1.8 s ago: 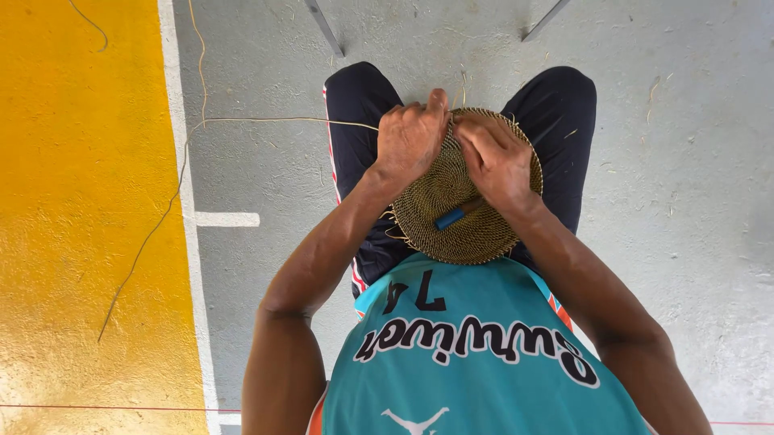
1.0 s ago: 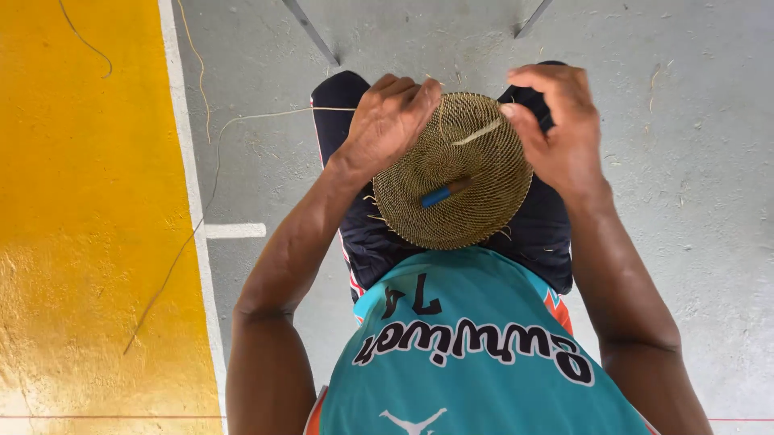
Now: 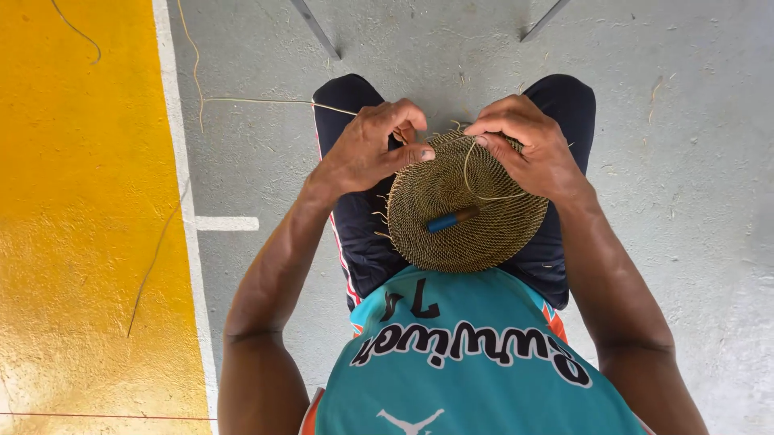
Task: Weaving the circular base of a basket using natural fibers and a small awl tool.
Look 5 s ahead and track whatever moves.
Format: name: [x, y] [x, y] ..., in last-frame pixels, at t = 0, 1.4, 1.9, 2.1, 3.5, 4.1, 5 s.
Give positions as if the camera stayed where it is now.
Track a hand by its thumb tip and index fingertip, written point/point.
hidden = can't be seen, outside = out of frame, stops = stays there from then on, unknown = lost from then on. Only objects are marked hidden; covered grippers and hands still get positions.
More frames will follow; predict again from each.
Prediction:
long core fiber strand: [202, 106] [105, 127] [167, 219] [164, 206] [148, 183] [159, 183] [172, 184]
short pale weaving strand: [478, 196] [473, 194] [466, 185] [464, 185] [465, 189] [484, 114] [483, 104]
left hand: [432, 156]/[419, 135] [426, 116]/[406, 101] [425, 121]/[399, 99] [427, 131]/[398, 104] [429, 124]/[423, 124] [441, 133]/[437, 127] [439, 137]/[439, 125]
right hand: [476, 141]/[469, 132] [452, 141]/[441, 131] [454, 131]/[444, 120] [453, 134]/[438, 126] [470, 134]/[470, 129] [486, 109]/[490, 102] [468, 99]/[469, 92]

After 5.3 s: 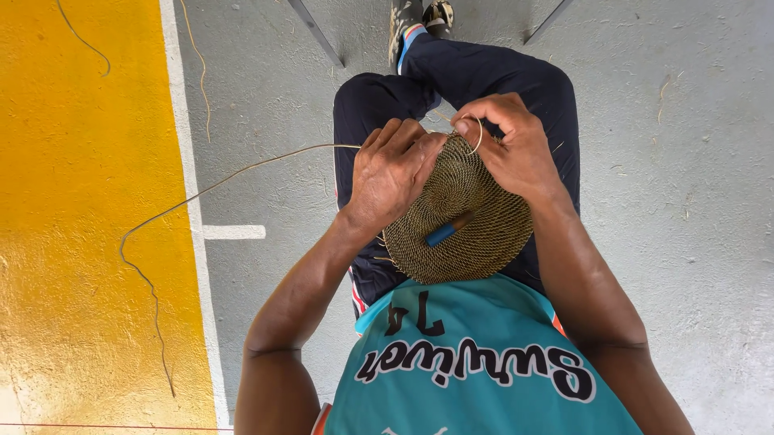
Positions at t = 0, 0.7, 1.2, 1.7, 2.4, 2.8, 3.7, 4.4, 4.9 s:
long core fiber strand: [175, 207] [179, 206] [183, 202] [171, 160] [184, 203] [196, 207] [195, 218] stops
short pale weaving strand: [480, 127] [481, 130] [480, 130] [475, 125] [466, 95] [470, 140] [453, 113] [463, 123] [458, 131]
left hand: [438, 150]/[439, 135] [439, 149]/[440, 136] [443, 149]/[439, 142] [428, 129]/[423, 128] [440, 140]/[429, 135] [441, 138]/[432, 132] [427, 137]/[424, 134] stops
right hand: [456, 124]/[458, 122] [453, 130]/[455, 127] [460, 127]/[459, 123] [467, 146]/[455, 138] [449, 140]/[457, 135] [453, 170]/[459, 151] [455, 98]/[455, 85] [450, 112]/[450, 109] [453, 134]/[446, 107]

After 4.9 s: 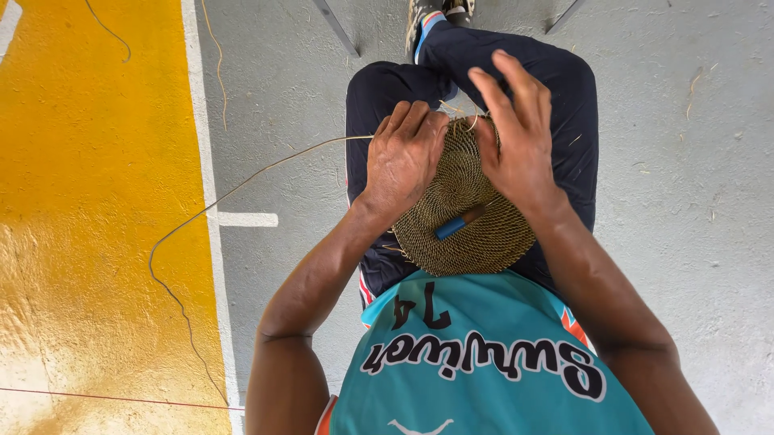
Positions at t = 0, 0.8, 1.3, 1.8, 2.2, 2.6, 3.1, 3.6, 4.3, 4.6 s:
long core fiber strand: [206, 209] [208, 189] [207, 213] [218, 223] [220, 217] [221, 212] [222, 211] [223, 205] [223, 208] [221, 219]
short pale weaving strand: [473, 122] [488, 132] [487, 113] [474, 113] [473, 123] [475, 120] [471, 124] [462, 119] [455, 142] [455, 157]
right hand: [468, 125]/[462, 97] [458, 155]/[469, 134] [477, 121]/[478, 114] [466, 105]/[468, 96] [466, 112]/[461, 111] [458, 121]/[459, 120] [458, 125]/[463, 122] [465, 147]/[469, 141] [453, 163]/[457, 148] [470, 168]/[459, 164]

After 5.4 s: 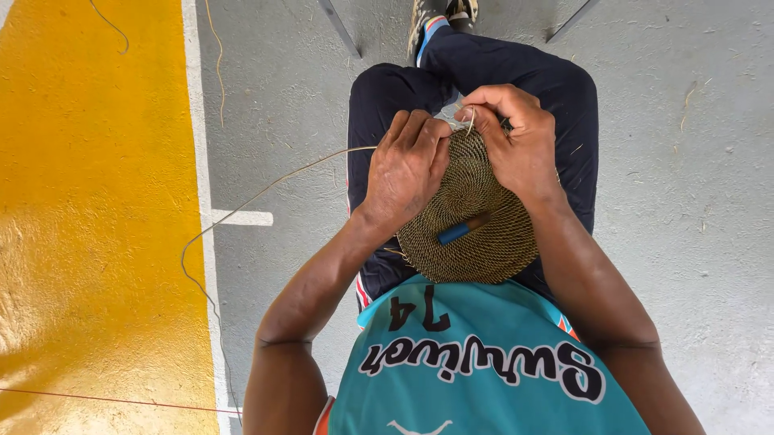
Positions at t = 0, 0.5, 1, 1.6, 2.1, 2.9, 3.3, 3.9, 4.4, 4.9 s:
long core fiber strand: [220, 221] [219, 220] [221, 220] [218, 213] [215, 201] [213, 198] [204, 165] [208, 190] [208, 175] [227, 221]
short pale weaving strand: [472, 117] [474, 122] [473, 126] [463, 121] [448, 164] [469, 143] [499, 164] [493, 128] [484, 111] [498, 107]
left hand: [444, 137]/[441, 133] [446, 137]/[443, 132] [451, 141]/[446, 134] [442, 133]/[438, 130] [437, 128]/[434, 124] [452, 125]/[448, 120] [480, 145]/[463, 123] [478, 134]/[470, 126] [472, 118]/[464, 107] [469, 129]/[462, 119]
right hand: [468, 107]/[466, 99] [464, 119]/[464, 116] [459, 128]/[459, 124] [467, 133]/[463, 120] [454, 187]/[458, 190] [496, 146]/[510, 129] [530, 136]/[536, 131] [485, 141]/[492, 136] [477, 134]/[484, 133] [508, 99]/[541, 62]

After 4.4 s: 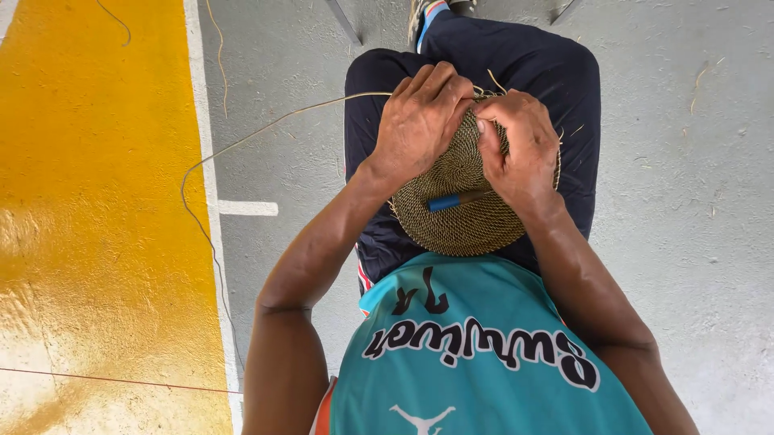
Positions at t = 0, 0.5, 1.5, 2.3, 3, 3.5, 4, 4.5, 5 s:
long core fiber strand: [206, 160] [224, 205] [216, 195] [215, 183] [208, 190] [227, 209] [226, 196] [243, 211] [244, 208]
short pale weaving strand: [479, 94] [493, 90] [492, 103] [478, 107] [468, 154] [470, 120] [472, 91] [475, 106] [479, 112]
left hand: [469, 104]/[461, 93] [466, 115]/[459, 105] [462, 120]/[461, 107] [461, 113]/[455, 108] [455, 104]/[450, 100] [457, 117]/[454, 107] [453, 119]/[457, 109] [459, 121]/[454, 110] [457, 127]/[456, 114]
right hand: [473, 119]/[480, 116] [503, 82]/[536, 43] [482, 99]/[479, 94] [480, 117]/[477, 99] [473, 165]/[485, 172] [476, 115]/[479, 116] [483, 87]/[470, 75] [470, 100]/[468, 94] [474, 106]/[470, 102]

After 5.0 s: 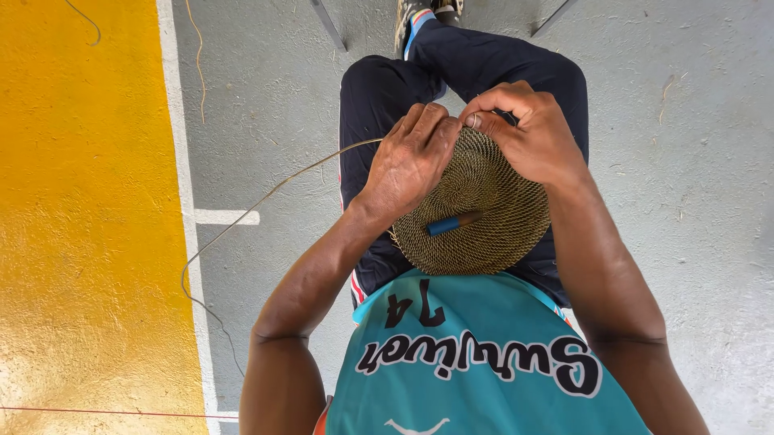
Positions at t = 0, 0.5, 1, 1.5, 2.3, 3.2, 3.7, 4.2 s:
long core fiber strand: [235, 224] [235, 223] [236, 224] [220, 208] [217, 210] [218, 207] [223, 225] [200, 204]
short pale weaving strand: [474, 121] [470, 119] [473, 119] [458, 112] [456, 108] [453, 116] [461, 138] [471, 114]
left hand: [453, 137]/[451, 124] [454, 138]/[454, 121] [455, 140]/[454, 123] [441, 122]/[439, 116] [437, 117]/[434, 112] [442, 120]/[438, 115] [444, 113]/[438, 109] [467, 141]/[458, 108]
right hand: [469, 116]/[465, 111] [465, 120]/[466, 116] [469, 123]/[468, 122] [460, 128]/[466, 126] [462, 140]/[470, 141] [452, 134]/[460, 127] [475, 153]/[482, 148] [471, 118]/[479, 104]

